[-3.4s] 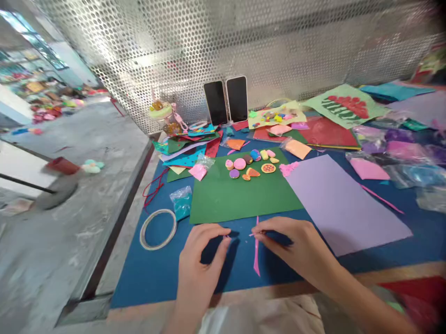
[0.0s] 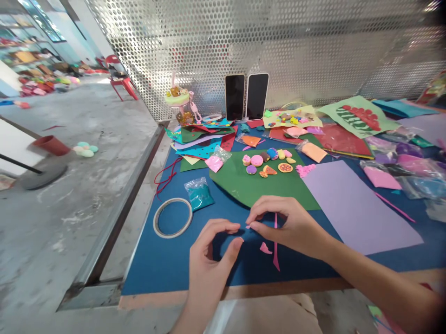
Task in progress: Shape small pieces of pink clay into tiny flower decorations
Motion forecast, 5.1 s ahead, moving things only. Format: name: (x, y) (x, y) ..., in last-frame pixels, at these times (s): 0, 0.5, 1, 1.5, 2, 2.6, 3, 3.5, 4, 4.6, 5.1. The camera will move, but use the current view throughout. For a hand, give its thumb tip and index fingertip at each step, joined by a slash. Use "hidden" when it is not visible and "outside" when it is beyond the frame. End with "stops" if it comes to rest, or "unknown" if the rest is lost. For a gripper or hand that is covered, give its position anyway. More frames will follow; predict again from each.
small pink clay flower: (247, 226) (277, 235) (285, 233) (285, 233) (287, 229) (296, 235) (314, 242) (341, 251) (314, 221) (297, 199) (291, 200)
pink clay lump: (266, 249) (266, 249) (266, 249) (266, 249) (266, 249) (266, 249) (266, 249) (268, 245) (281, 227) (273, 202) (270, 202)
left hand: (239, 235)/(240, 230) (274, 236)/(273, 236) (282, 231)/(283, 235) (281, 232)/(280, 240) (278, 231)/(282, 232) (292, 237)/(295, 234) (307, 250)/(303, 239) (263, 251)/(268, 247) (273, 230)/(280, 229) (268, 213)/(278, 208) (260, 215)/(270, 211)
right hand: (252, 225)/(248, 228) (280, 231)/(279, 231) (287, 233)/(287, 233) (288, 231)/(287, 230) (285, 235)/(286, 235) (293, 237)/(296, 241) (317, 248)/(306, 245) (335, 257)/(333, 258) (310, 223)/(307, 226) (294, 201)/(293, 204) (288, 202)/(289, 203)

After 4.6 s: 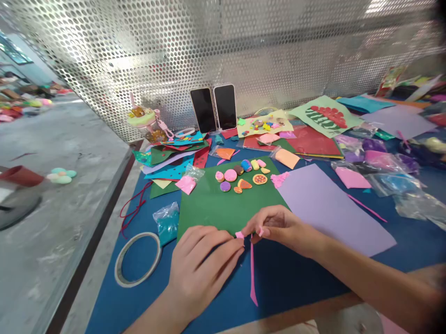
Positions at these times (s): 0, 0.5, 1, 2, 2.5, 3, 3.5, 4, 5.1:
small pink clay flower: (263, 231) (258, 231) (249, 236) (243, 230) (242, 230) (240, 239) (236, 243) (235, 239) (241, 232)
left hand: (235, 249)/(243, 245) (230, 249)/(238, 246) (235, 245)/(240, 247) (231, 236)/(237, 234) (237, 247)/(244, 236) (236, 248)/(239, 243) (232, 245)/(232, 252) (231, 247)/(235, 246) (226, 247)/(237, 239)
right hand: (259, 234)/(259, 236) (254, 234)/(256, 235) (250, 238)/(248, 238) (246, 230)/(245, 233) (243, 231)/(242, 234) (240, 238)/(238, 241) (236, 245)/(235, 245) (235, 247)/(235, 244) (239, 236)/(240, 238)

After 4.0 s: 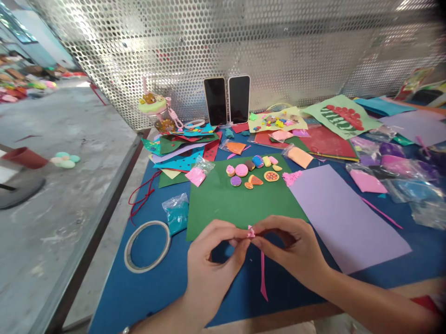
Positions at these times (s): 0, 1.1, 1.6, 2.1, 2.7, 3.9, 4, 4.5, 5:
small pink clay flower: (251, 233) (257, 225) (264, 217) (257, 219) (255, 224) stops
pink clay lump: hidden hidden (252, 229) (253, 227) (258, 239) stops
left hand: (246, 240)/(252, 239) (241, 240)/(254, 232) (248, 237)/(247, 233) (247, 230)/(247, 234) (255, 242)/(257, 245) (248, 232)/(255, 227) (246, 232)/(254, 229) (249, 236)/(257, 229) (247, 237)/(256, 227)
right hand: (251, 240)/(250, 237) (255, 230)/(255, 232) (263, 222)/(263, 220) (257, 222)/(258, 226) (256, 229)/(255, 232) stops

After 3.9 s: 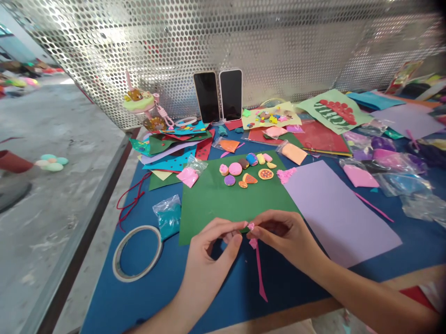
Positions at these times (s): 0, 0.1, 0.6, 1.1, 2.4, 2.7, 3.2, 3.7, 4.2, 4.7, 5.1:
left hand: (241, 235)/(249, 229) (240, 235)/(248, 232) (242, 239)/(251, 231) (240, 240)/(250, 229) (249, 249)/(255, 222) (252, 260)/(255, 219) (241, 250)/(254, 227) (251, 246)/(253, 249) (253, 246)/(252, 249) (254, 249)/(256, 246) (253, 271)/(257, 267)
right hand: (250, 232)/(249, 232) (249, 234)/(249, 235) (249, 232)/(249, 232) (249, 231)/(250, 234) (251, 226)/(250, 227) (252, 223)/(252, 224) (254, 223)/(255, 225) (257, 231)/(257, 234) (254, 228)/(257, 229) (254, 232)/(255, 233) (255, 236)/(256, 238)

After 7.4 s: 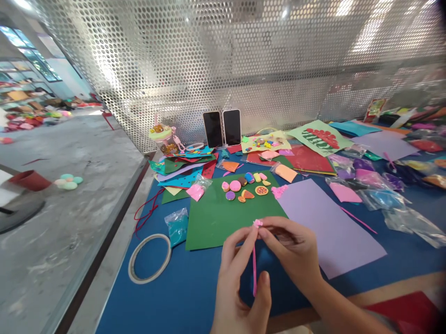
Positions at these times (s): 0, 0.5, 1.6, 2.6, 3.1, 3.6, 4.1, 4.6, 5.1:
small pink clay flower: (258, 224) (259, 227) (250, 230) (248, 235) (254, 222) (253, 215) (252, 217) (259, 224) (260, 227)
left hand: (261, 271)/(259, 231) (256, 268)/(261, 233) (247, 249)/(250, 251) (246, 251)/(249, 255) (239, 238)/(245, 229) (256, 253)/(250, 223) (256, 252)/(251, 221) (258, 258)/(255, 227) (262, 257)/(259, 228)
right hand: (258, 232)/(254, 229) (258, 231)/(258, 231) (264, 245)/(252, 232) (264, 250)/(249, 240) (267, 242)/(255, 226) (263, 246)/(255, 217) (265, 246)/(251, 220) (266, 228)/(259, 222) (263, 229)/(260, 230)

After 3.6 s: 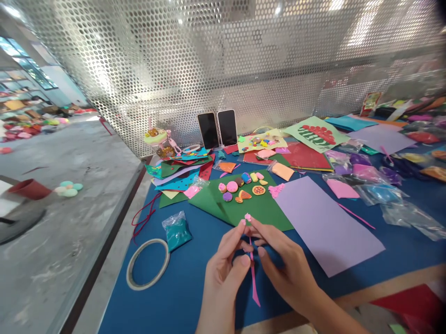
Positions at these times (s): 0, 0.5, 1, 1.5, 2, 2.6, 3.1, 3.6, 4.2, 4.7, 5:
small pink clay flower: (248, 217) (247, 219) (254, 226) (255, 228) (254, 231) (253, 233) (250, 233) (248, 240) (253, 238) (256, 234) (252, 239)
pink clay lump: (247, 246) (247, 246) (247, 246) (247, 246) (247, 247) (247, 248) (250, 243) (249, 246) (247, 255) hidden hidden
left hand: (251, 256)/(245, 225) (250, 255)/(247, 223) (252, 261)/(250, 229) (256, 260)/(254, 229) (250, 254)/(253, 229) (241, 253)/(244, 250) (246, 250)/(248, 251) (247, 254)/(243, 255) (239, 257)/(241, 256) (241, 258)/(250, 242) (239, 251)/(250, 239)
right hand: (259, 248)/(249, 219) (261, 247)/(245, 222) (262, 230)/(253, 223) (259, 230)/(255, 231) (254, 233)/(254, 232) (254, 234)/(254, 237) (254, 235)/(252, 237) (254, 242)/(250, 243) (255, 240)/(256, 241) (255, 237)/(255, 236) (251, 239)/(252, 238)

